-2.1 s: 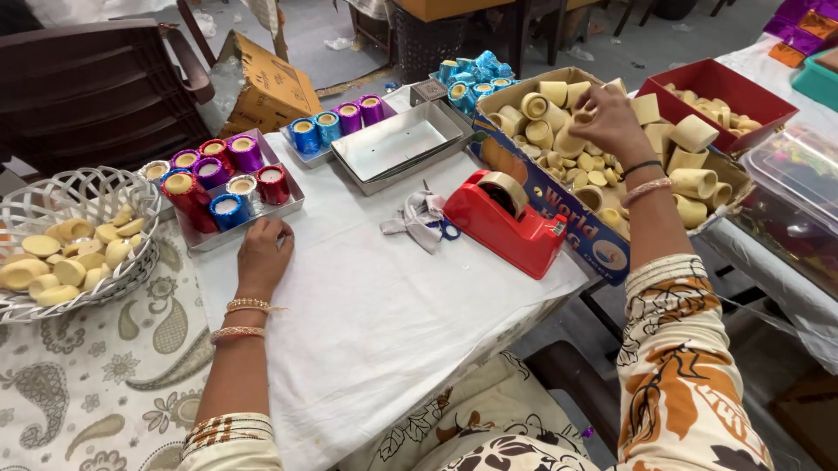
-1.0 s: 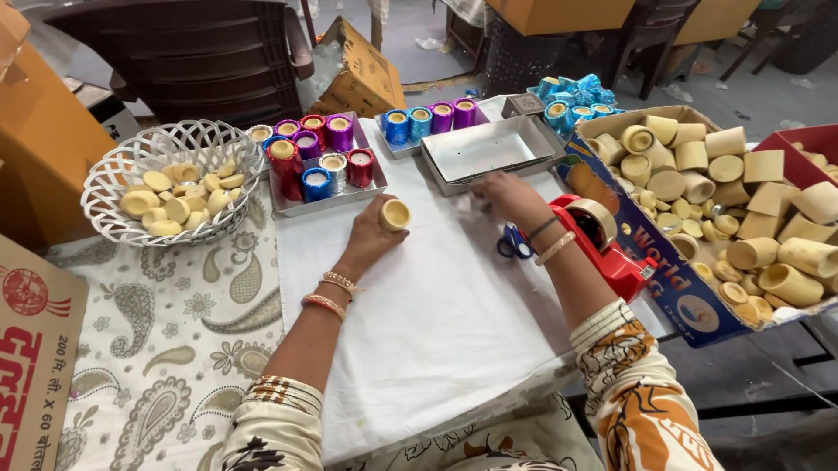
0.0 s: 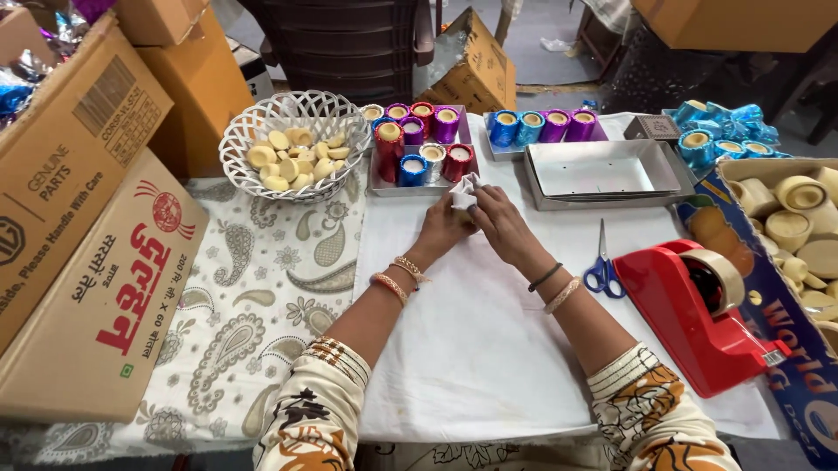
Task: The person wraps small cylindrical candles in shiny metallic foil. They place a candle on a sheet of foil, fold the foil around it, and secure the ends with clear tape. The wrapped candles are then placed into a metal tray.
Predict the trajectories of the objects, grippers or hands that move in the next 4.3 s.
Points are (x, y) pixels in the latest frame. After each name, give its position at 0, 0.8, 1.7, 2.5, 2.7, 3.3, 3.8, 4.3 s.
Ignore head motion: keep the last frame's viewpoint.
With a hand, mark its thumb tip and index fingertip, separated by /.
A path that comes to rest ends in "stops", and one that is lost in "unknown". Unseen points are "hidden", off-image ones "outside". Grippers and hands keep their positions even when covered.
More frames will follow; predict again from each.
white wiping rag: (465, 191) (471, 201) (462, 212) (479, 210) (482, 205) (476, 206) (520, 184) (507, 179)
left hand: (479, 224)/(466, 188) (478, 224)/(471, 183) (464, 229)/(463, 197) (473, 223)/(469, 193) (465, 224)/(469, 187) (467, 220)/(465, 183) (459, 191)/(455, 189) (480, 207)/(477, 193)
right hand: (473, 208)/(470, 199) (478, 206)/(478, 192) (471, 224)/(463, 212) (480, 212)/(482, 194) (476, 215)/(474, 211) (468, 216)/(468, 195) (506, 180)/(509, 158) (491, 187)/(471, 175)

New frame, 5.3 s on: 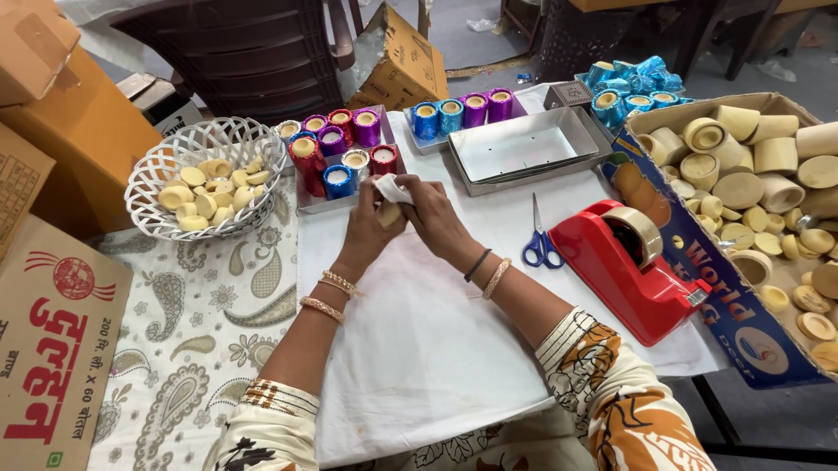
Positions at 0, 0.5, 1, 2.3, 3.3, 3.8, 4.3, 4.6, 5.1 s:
cream cylindrical candle: (389, 212) (394, 209) (398, 218) (400, 240) stops
white wiping rag: (392, 190) (510, 187) (557, 227) stops
red and silver foil scrap: hidden hidden hidden hidden hidden outside outside outside (293, 271)
left hand: (409, 214)/(383, 179) (410, 219)/(395, 184) (412, 215)/(399, 199) outside outside outside outside outside (300, 262)/(304, 271)
right hand: (402, 206)/(396, 182) (503, 169)/(528, 179) (478, 183)/(499, 183) (415, 229)/(434, 233) (418, 231)/(432, 231) (418, 228)/(430, 226) (417, 227)/(430, 226) (417, 228)/(431, 227) (413, 196)/(417, 219)

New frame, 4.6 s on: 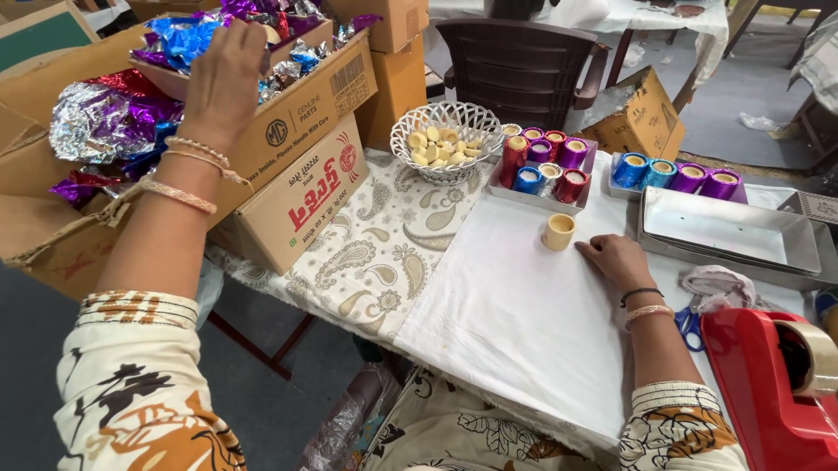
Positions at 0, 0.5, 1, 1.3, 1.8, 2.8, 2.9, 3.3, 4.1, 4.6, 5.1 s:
red and silver foil scrap: (309, 120) (477, 200) (557, 247) (552, 245) hidden hidden hidden hidden hidden hidden hidden
left hand: (244, 55)/(251, 44) (484, 197)/(483, 205) (556, 259)/(560, 229) (536, 254)/(543, 245) (361, 159)/(372, 139) (299, 92)/(280, 91) (306, 95)/(283, 89) (295, 111)/(277, 97) (304, 103)/(273, 90) (307, 121)/(274, 102) (288, 123)/(272, 92)
right hand: (576, 244)/(587, 252) (591, 210)/(580, 234) (572, 215)/(547, 225) (584, 214)/(542, 221) (574, 216)/(534, 231) (563, 221)/(529, 239) (563, 222)/(529, 241) stops

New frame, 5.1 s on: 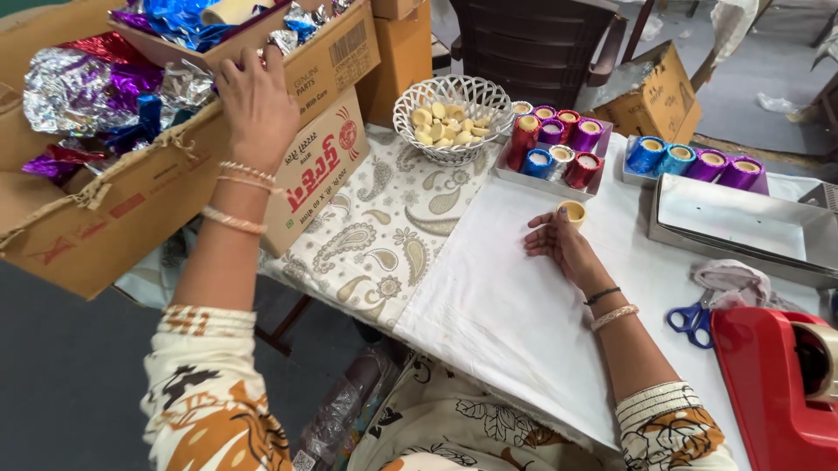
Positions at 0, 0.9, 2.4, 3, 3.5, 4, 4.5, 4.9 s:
blue and silver foil sheet: hidden hidden (523, 179) (573, 199) (576, 191) (577, 197) (586, 195) (589, 207)
left hand: (282, 94)/(265, 60) (140, 92)/(142, 92) (489, 167)/(505, 174) (550, 180)/(553, 163) (556, 185)/(554, 172) (555, 173)/(548, 174) (549, 170)/(545, 171) (557, 179)/(553, 178)
right hand: (563, 206)/(533, 226) (562, 210)/(535, 229) (567, 205)/(548, 192) (599, 197)/(602, 189) (584, 197)/(614, 180) (624, 191)/(622, 185) (648, 186)/(635, 206) (640, 189)/(632, 195)

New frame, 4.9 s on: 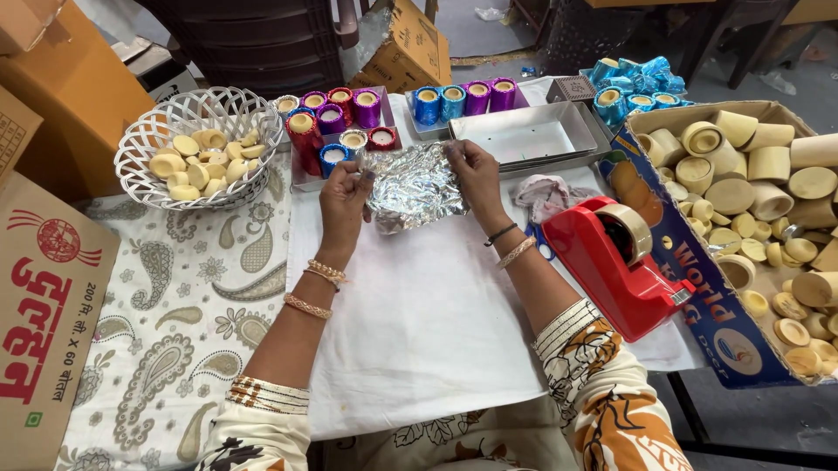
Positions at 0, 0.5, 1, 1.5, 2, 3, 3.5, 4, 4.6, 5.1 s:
blue and silver foil sheet: (414, 184) (424, 175) (430, 181) (422, 205) (402, 193) (408, 202) (388, 225) (379, 237) stops
red and silver foil scrap: outside outside outside outside outside outside outside (113, 307) outside hidden
left hand: (371, 173)/(366, 172) (396, 203)/(386, 171) (394, 214)/(389, 176) (381, 191)/(382, 164) (373, 199)/(387, 172) (382, 212)/(390, 169) (361, 237)/(375, 196) (137, 297)/(135, 294) outside outside
right hand: (447, 147)/(443, 154) (460, 140)/(456, 149) (465, 139)/(466, 147) (444, 153)/(445, 156) (443, 164)/(436, 155) (436, 167)/(440, 156) (374, 250)/(378, 237) (369, 262)/(369, 251) stops

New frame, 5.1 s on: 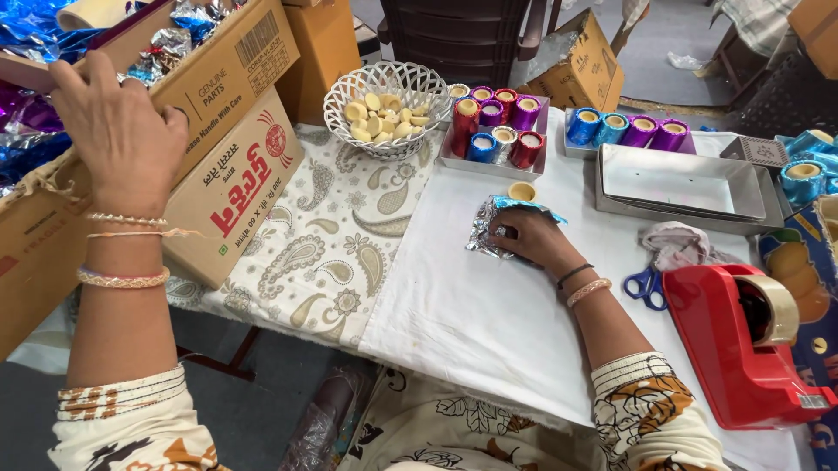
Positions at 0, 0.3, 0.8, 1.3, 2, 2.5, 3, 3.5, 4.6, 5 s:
cream cylindrical candle: (521, 194) (521, 194) (521, 194) (521, 194) (521, 194) (521, 194) (521, 194) hidden (541, 208) (571, 185)
blue and silver foil sheet: (505, 224) (506, 224) (507, 225) (507, 224) (508, 222) (509, 223) (510, 223) (529, 218) (506, 207) (519, 201)
left hand: (158, 109)/(129, 105) (168, 100)/(137, 110) (159, 112)/(136, 110) (162, 110)/(145, 99) (140, 106)/(123, 93) (184, 108)/(161, 97) (148, 106)/(122, 89) (405, 160)/(414, 153) (508, 172)/(509, 157) (506, 172)/(500, 169)
right hand: (491, 241)/(493, 232) (492, 239)/(493, 230) (492, 241)/(494, 233) (491, 240)/(495, 231) (491, 238)/(495, 231) (493, 240)/(495, 233) (493, 239)/(496, 231) (520, 210)/(517, 209) (519, 219)/(524, 184) (554, 199)/(564, 176)

